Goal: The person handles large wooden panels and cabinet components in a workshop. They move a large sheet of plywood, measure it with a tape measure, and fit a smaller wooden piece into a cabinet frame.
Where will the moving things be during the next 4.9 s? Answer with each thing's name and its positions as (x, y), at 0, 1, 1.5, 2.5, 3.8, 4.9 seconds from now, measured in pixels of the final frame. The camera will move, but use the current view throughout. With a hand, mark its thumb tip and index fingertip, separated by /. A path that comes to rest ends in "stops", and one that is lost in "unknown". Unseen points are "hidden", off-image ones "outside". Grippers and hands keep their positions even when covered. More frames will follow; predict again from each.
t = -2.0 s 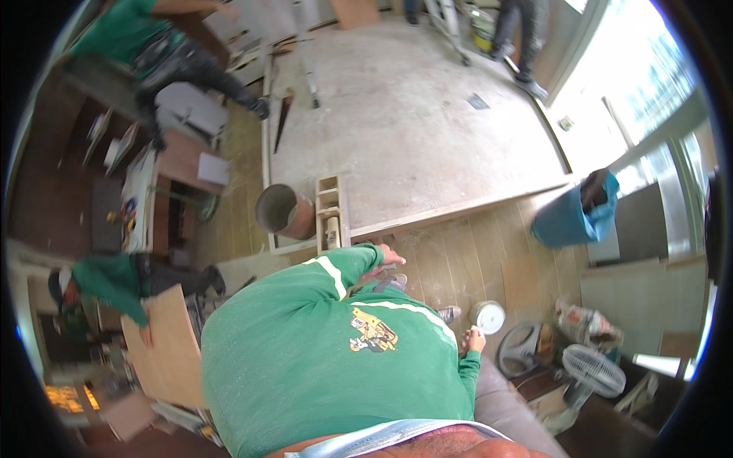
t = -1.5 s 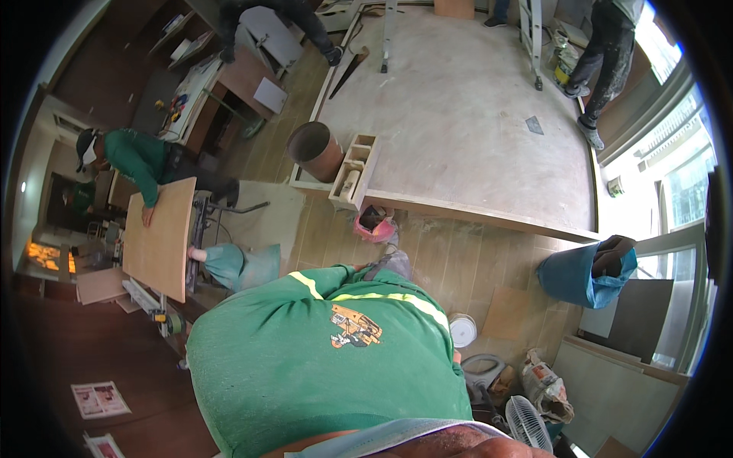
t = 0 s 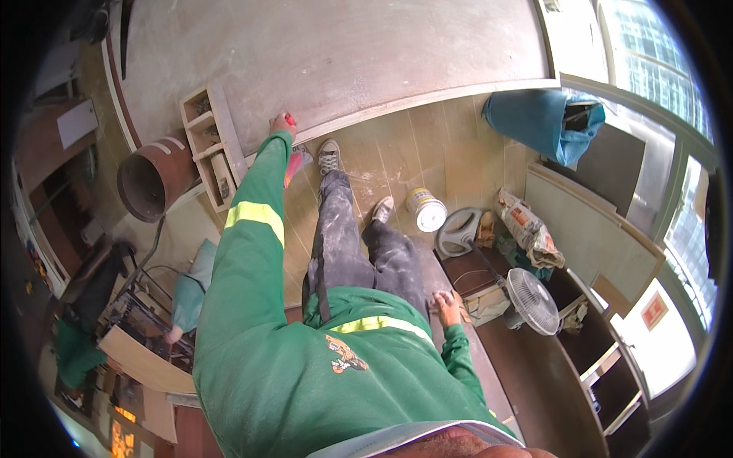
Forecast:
small square plywood panel: (471, 169) (471, 169) (471, 169) (471, 169) (463, 176) (450, 213)
left hand: (296, 124)/(286, 112) (337, 217)/(336, 214) (363, 193)/(357, 191) (516, 175)/(507, 171) (455, 159)/(452, 150) (375, 217)/(362, 209)
right hand: (434, 297)/(431, 297) (469, 210)/(466, 210) (486, 250)/(481, 247) (490, 229)/(486, 227) (477, 197)/(471, 196) (457, 232)/(455, 228)

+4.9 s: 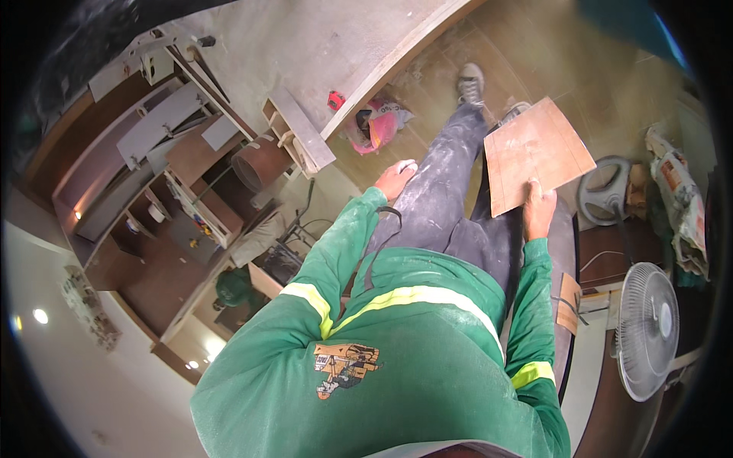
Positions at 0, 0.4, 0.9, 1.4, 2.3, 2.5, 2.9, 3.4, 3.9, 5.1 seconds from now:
small square plywood panel: (536, 155) (484, 125) (362, 142) (271, 180) (332, 151) (351, 138) (409, 141) (475, 109) hidden (316, 231)
left hand: (415, 172)/(412, 164) (456, 189)/(458, 163) (319, 195)/(329, 180) (257, 234)/(259, 217) (295, 254)/(300, 238) (301, 252)/(313, 239) (333, 246)/(347, 239) (271, 342)/(262, 328) (209, 429)/(198, 416) (293, 301)/(292, 280)
right hand: (531, 183)/(536, 176) (478, 207)/(480, 192) (425, 244)/(419, 219) (360, 224)/(378, 198) (383, 159)/(380, 151) (409, 151)/(405, 140) (465, 149)/(471, 159) (509, 154)/(522, 151) (509, 172)/(522, 169) (306, 249)/(317, 242)

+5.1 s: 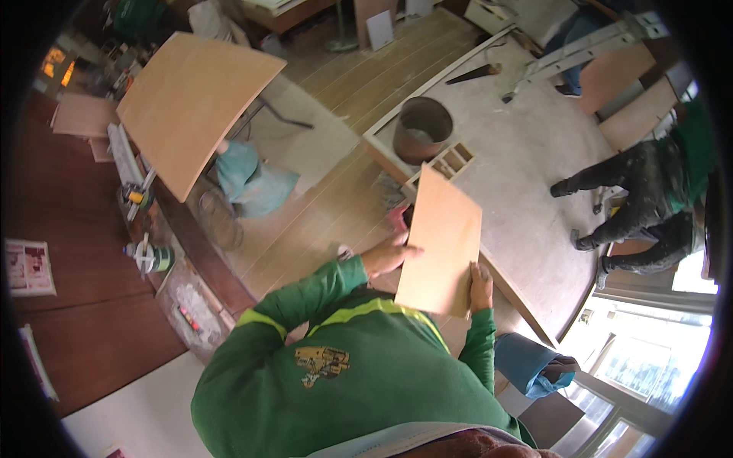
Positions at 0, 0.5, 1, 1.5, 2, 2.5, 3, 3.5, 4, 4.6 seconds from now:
small square plywood panel: (441, 243) (305, 116) (286, 17) (345, 20) (369, 32) (350, 31) (360, 21) (382, 17) (409, 7) outside
left hand: (425, 251)/(428, 236) (271, 139)/(273, 129) (258, 15)/(251, 16) (334, 19)/(330, 21) (359, 27)/(358, 28) (341, 26)/(340, 28) (351, 14)/(348, 16) (370, 11)/(367, 13) (398, 1)/(395, 3) outside
right hand: (477, 266)/(470, 268) (420, 253)/(424, 261) (400, 250)/(401, 250) (412, 183)/(409, 188) (387, 187)/(384, 191) (419, 82)/(416, 88) (423, 87)/(420, 92) (459, 72)/(456, 75) (479, 26)/(476, 31) (488, 10)/(485, 16)

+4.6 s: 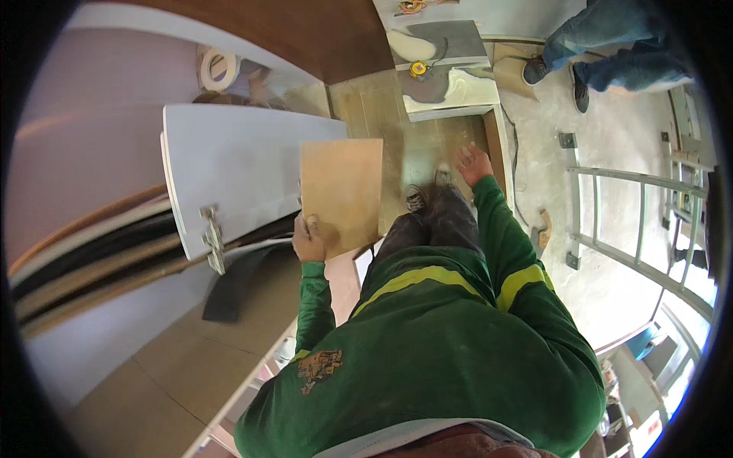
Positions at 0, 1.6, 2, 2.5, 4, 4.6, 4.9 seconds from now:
small square plywood panel: (341, 195) (334, 80) (332, 83) (336, 88) (441, 70) stops
left hand: (314, 218)/(308, 212) (292, 80)/(292, 82) (293, 70)/(293, 75) (308, 59)/(308, 63) (391, 172)/(386, 165) (397, 290)/(395, 288) (412, 297)/(413, 297)
right hand: (475, 146)/(469, 144) (475, 148)/(457, 149) (463, 194)/(451, 202) (462, 239)/(451, 246) (469, 252)/(473, 252) (490, 274)/(489, 275) (494, 253)/(494, 257)

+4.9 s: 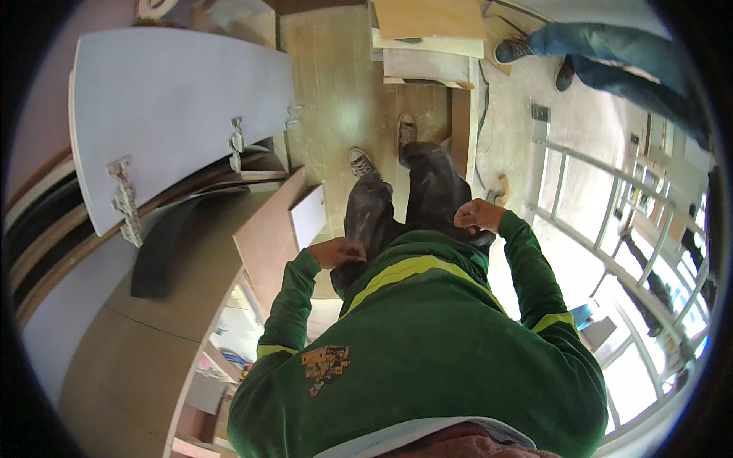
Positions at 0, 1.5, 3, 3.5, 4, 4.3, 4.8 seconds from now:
left hand: (362, 261)/(362, 261) (369, 68)/(377, 62) (392, 82)/(391, 73) (387, 80)/(388, 73) (385, 74)/(385, 65) (381, 78)/(383, 70) (377, 74)/(384, 68)
right hand: (459, 219)/(457, 223) (487, 76)/(472, 75) (468, 72)/(450, 68) (466, 73)/(449, 69) (467, 76)/(451, 72) (467, 78)/(452, 73) (471, 78)/(457, 71)

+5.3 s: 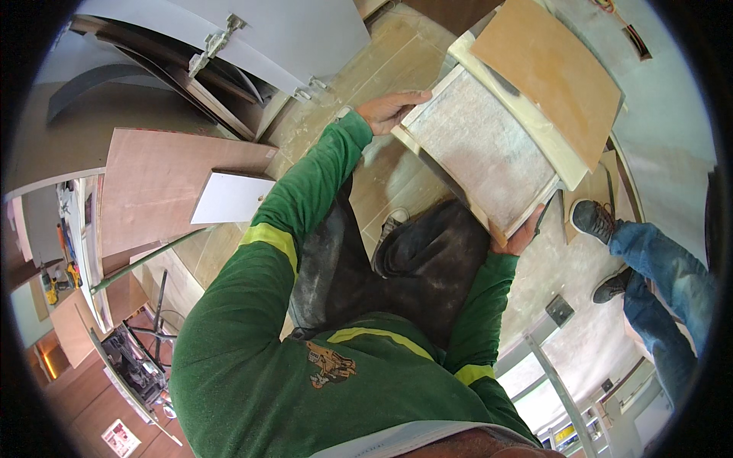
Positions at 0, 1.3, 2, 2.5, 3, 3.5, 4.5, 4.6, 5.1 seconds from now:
left hand: (426, 94)/(438, 102) (426, 95)/(437, 102) (424, 96)/(434, 103) (423, 95)/(433, 103) (423, 96)/(433, 102) (427, 78)/(442, 89) (434, 80)/(448, 93) stops

